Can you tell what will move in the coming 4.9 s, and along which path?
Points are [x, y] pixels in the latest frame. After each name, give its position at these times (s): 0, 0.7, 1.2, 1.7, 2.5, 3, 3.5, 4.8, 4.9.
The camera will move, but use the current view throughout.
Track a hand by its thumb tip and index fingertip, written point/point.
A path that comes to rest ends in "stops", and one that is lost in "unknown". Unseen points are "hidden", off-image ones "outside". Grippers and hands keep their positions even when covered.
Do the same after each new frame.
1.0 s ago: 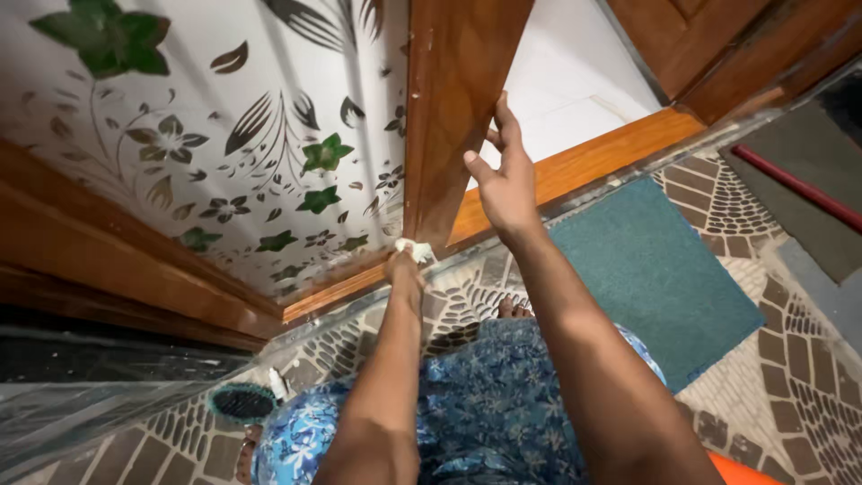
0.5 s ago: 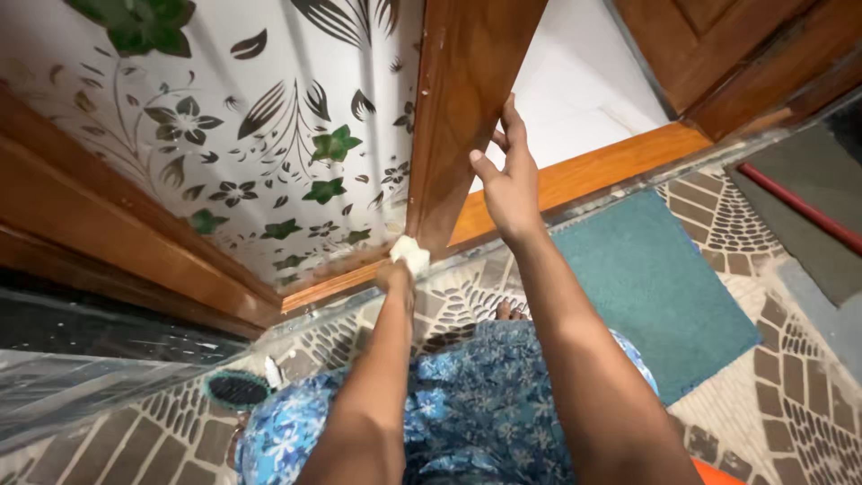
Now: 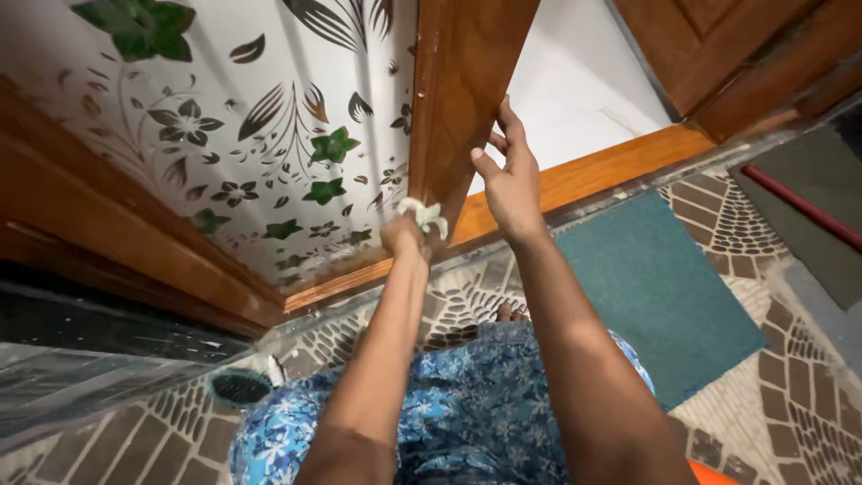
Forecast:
small white cleaning cloth: [426, 217] [395, 252] [419, 225] [410, 226] [386, 31] [409, 94] hidden [404, 61] [417, 154]
left hand: [413, 209]/[412, 207] [393, 248]/[384, 258] [406, 215]/[404, 213] [399, 217]/[394, 217] [342, 6]/[339, 1] [407, 97]/[401, 75] unknown
right hand: [476, 156]/[501, 99] [477, 151]/[495, 99] [473, 150]/[494, 97] [475, 148]/[489, 96] [471, 153]/[483, 97] [468, 154]/[485, 97] [475, 160]/[482, 105] [477, 154]/[489, 101] [476, 154]/[491, 100]

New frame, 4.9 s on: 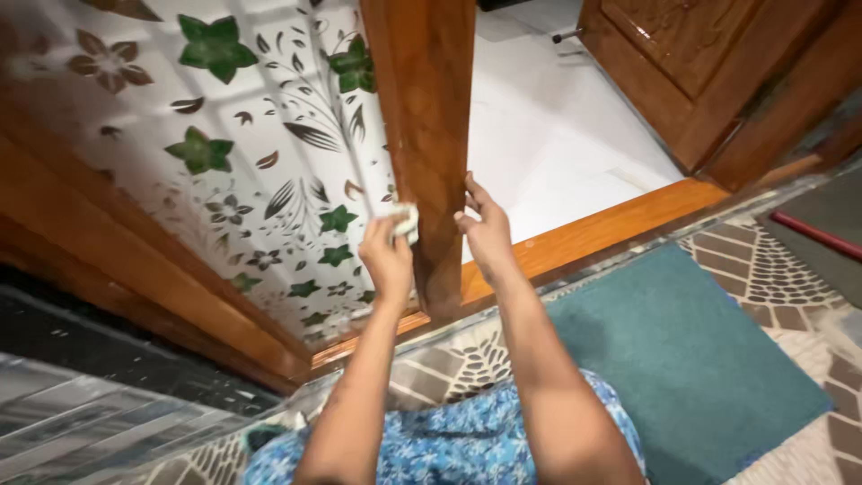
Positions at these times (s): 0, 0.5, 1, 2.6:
small white cleaning cloth: [405, 222] [386, 133] hidden [429, 14]
left hand: [394, 228]/[399, 208] [378, 151]/[389, 126] unknown
right hand: [459, 219]/[469, 177] [450, 224]/[469, 173] [455, 205]/[468, 175] [450, 60]/[440, 27]

